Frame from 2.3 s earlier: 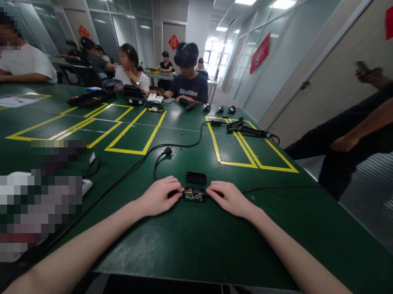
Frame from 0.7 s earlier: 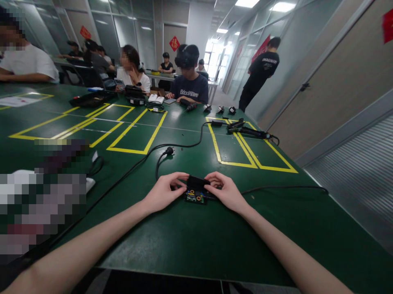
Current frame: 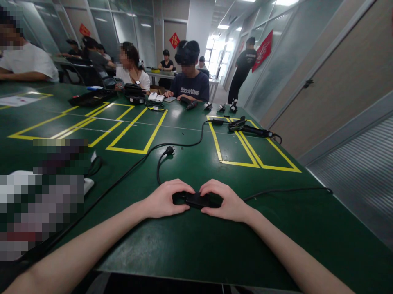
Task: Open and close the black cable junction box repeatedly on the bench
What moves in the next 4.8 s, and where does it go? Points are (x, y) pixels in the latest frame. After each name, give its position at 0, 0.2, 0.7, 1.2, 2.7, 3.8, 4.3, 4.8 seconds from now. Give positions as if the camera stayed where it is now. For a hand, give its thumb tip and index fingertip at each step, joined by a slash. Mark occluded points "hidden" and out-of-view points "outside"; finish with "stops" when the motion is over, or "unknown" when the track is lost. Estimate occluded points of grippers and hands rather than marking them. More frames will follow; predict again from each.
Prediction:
black junction box with circuit board and cord: (195, 202) (197, 204) (199, 201) (203, 201) (265, 158) hidden (271, 166) (270, 166)
black junction box lid: (195, 198) (197, 202) (199, 198) (202, 199) (264, 155) hidden hidden hidden
left hand: (187, 207)/(196, 196) (188, 208)/(194, 201) (188, 203)/(191, 197) (197, 205)/(195, 197) (188, 201)/(196, 195) (188, 204)/(193, 202) stops
right hand: (201, 210)/(202, 200) (203, 214)/(201, 200) (198, 209)/(192, 194) (199, 208)/(196, 196) (263, 158)/(270, 160) unknown

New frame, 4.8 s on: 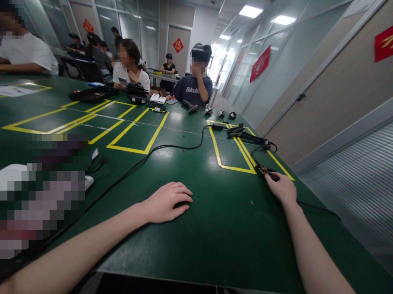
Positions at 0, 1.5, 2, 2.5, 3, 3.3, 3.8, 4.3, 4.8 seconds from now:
black junction box with circuit board and cord: (266, 172) (200, 194) (198, 198) (194, 191) (193, 193) (192, 189) (192, 188) (195, 195) (193, 197)
black junction box lid: hidden (199, 186) (195, 178) stops
left hand: (188, 206)/(192, 205) (190, 197)/(199, 188) (187, 210)/(198, 187) (185, 198)/(192, 187) (181, 190)/(184, 187) (182, 187)/(180, 189) (182, 184)/(182, 185) (183, 190)/(184, 191) (182, 195)/(186, 197)
right hand: (263, 173)/(266, 174) (205, 197)/(200, 192) (202, 201)/(196, 193) (197, 194)/(193, 186) (199, 200)/(195, 181) (198, 195)/(193, 180) (200, 196)/(194, 183) (213, 193)/(211, 198) (209, 198)/(208, 204)

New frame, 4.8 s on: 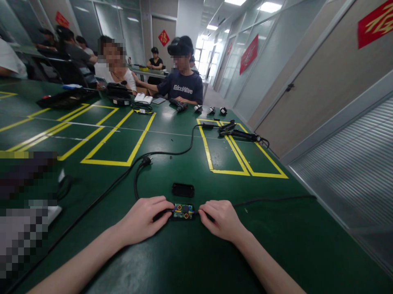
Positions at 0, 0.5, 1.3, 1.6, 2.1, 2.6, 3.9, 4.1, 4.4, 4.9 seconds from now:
left hand: (170, 212)/(175, 213) (169, 213)/(172, 214) (168, 211)/(170, 216) (168, 209)/(171, 212) (168, 208)/(166, 216) (171, 208)/(169, 214) (168, 206)/(171, 206) (168, 209)/(171, 210) (171, 210)/(175, 210) (171, 210)/(175, 215)
right hand: (200, 210)/(200, 217) (199, 212)/(200, 220) (194, 212)/(196, 218) (193, 210)/(195, 217) (193, 210)/(196, 216) (195, 209)/(197, 214) (195, 204)/(194, 210) (195, 205)/(194, 211) (196, 205)/(196, 211) (198, 211)/(196, 215)

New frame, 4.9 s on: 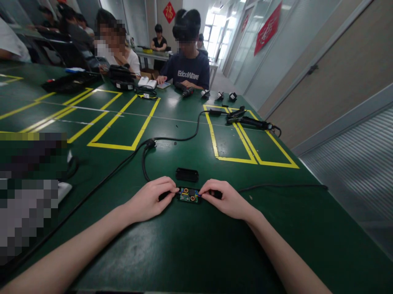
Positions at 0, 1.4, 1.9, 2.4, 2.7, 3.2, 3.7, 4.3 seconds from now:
black junction box lid: (187, 174) (192, 180) (191, 181) (191, 181) (191, 182) (191, 187) (190, 190) (190, 194)
left hand: (174, 193)/(178, 197) (175, 198)/(186, 172) (175, 198)/(186, 171) (176, 197)/(186, 171) (176, 197)/(187, 172) (176, 198)/(188, 172) (177, 197)/(188, 175) (185, 202)/(187, 190)
right hand: (201, 195)/(199, 198) (199, 187)/(197, 177) (201, 186)/(196, 178) (201, 186)/(196, 178) (200, 187)/(195, 180) (203, 183)/(197, 183) (203, 182)/(196, 184) (193, 200)/(188, 193)

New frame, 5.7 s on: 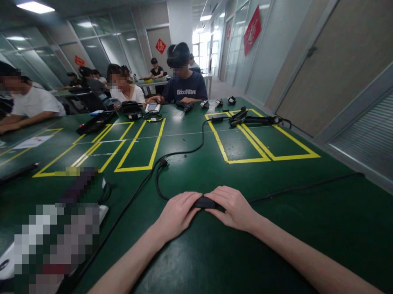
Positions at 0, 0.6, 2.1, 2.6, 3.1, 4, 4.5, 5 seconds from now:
black junction box with circuit board and cord: (205, 204) (212, 205) hidden (293, 154) (283, 158) (202, 209) (203, 207) (202, 203)
black junction box lid: (205, 201) (214, 203) hidden hidden hidden hidden (191, 190) (191, 190)
left hand: (199, 208)/(203, 197) (200, 207)/(210, 196) (198, 214)/(205, 208) (199, 213)/(206, 209) (199, 213)/(205, 209) (201, 217)/(205, 198) (199, 208)/(201, 197) (191, 202)/(196, 203)
right hand: (205, 208)/(202, 201) (208, 212)/(215, 203) unknown

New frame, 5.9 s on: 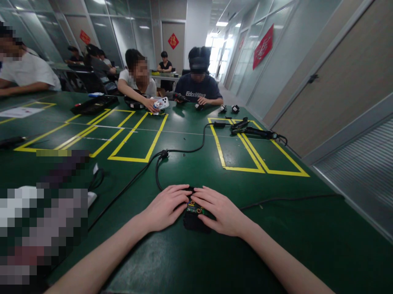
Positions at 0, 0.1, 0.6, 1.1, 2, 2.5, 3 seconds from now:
left hand: (187, 206)/(191, 208) (186, 205)/(190, 207) (185, 198)/(188, 199) (190, 235)/(194, 198) (184, 201)/(185, 203) (183, 202)/(185, 204) (188, 214)/(190, 193)
right hand: (200, 216)/(187, 201) (199, 214)/(187, 199) (200, 213)/(191, 195) (203, 218)/(199, 207) (207, 204)/(207, 206) (207, 206)/(209, 212) (201, 204)/(196, 189)

